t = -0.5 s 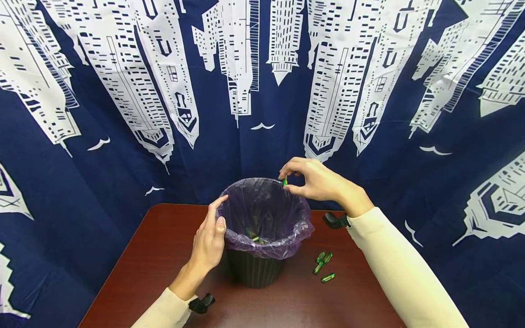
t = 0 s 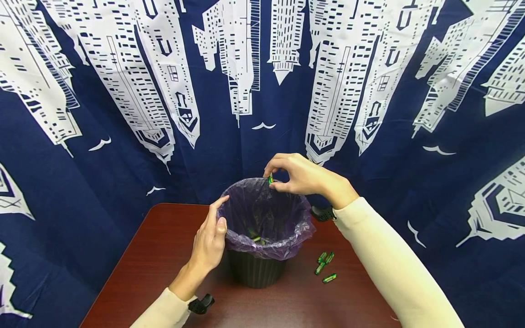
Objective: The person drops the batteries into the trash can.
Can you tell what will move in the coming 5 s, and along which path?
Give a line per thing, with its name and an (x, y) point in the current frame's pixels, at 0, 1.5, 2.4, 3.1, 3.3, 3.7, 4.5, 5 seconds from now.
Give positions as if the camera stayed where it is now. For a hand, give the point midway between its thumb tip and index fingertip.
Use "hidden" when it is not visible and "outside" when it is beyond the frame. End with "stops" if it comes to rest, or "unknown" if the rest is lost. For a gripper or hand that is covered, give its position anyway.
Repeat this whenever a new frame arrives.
right hand: (274, 182) (270, 193) (326, 199) (339, 215) (338, 225) (338, 243) (336, 259) (335, 262)

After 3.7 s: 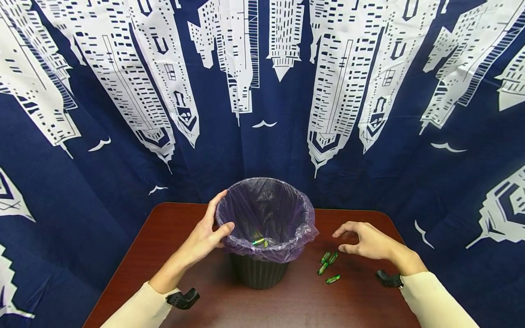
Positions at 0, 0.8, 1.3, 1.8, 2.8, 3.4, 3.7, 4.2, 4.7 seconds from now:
green AA battery: (333, 259) (333, 259) (333, 258) (334, 260) (337, 261) (338, 257) (338, 246) (332, 225) (323, 197)
right hand: (341, 244) (339, 260) (339, 263) (340, 263) (339, 264) (342, 258) (341, 248) (335, 228) (328, 200)

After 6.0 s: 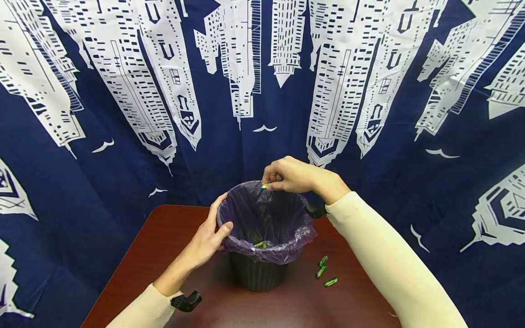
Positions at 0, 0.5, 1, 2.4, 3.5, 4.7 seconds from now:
right hand: (272, 188) (264, 192) (264, 196) (290, 196) (327, 211) (335, 246)

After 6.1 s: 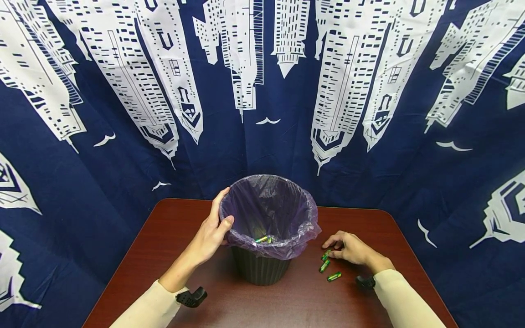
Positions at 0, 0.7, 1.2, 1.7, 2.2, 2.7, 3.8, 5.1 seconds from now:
green AA battery: (326, 255) (324, 251) (324, 250) (326, 248) (327, 241) (331, 230) (330, 203) (294, 190)
right hand: (332, 253) (329, 253) (330, 250) (332, 249) (334, 243) (337, 231) (339, 205) (304, 192)

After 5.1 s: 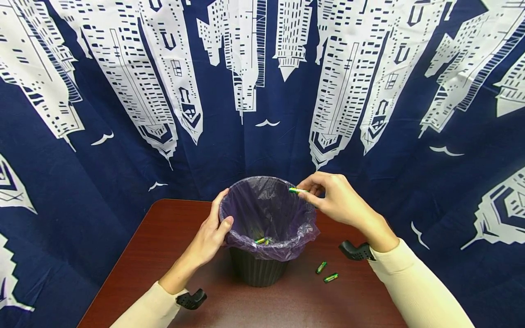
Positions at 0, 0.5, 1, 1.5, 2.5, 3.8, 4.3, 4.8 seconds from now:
right hand: (304, 193) (296, 197) (295, 198) (301, 200) (325, 209) (335, 257) (335, 270) (335, 280)

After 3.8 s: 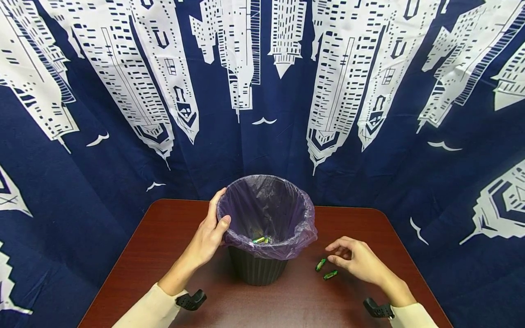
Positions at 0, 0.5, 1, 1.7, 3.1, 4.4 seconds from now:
green AA battery: (330, 274) (330, 274) (330, 274) (331, 279) (331, 242) (312, 194)
right hand: (333, 255) (333, 268) (334, 277) (335, 282) (337, 245) (319, 197)

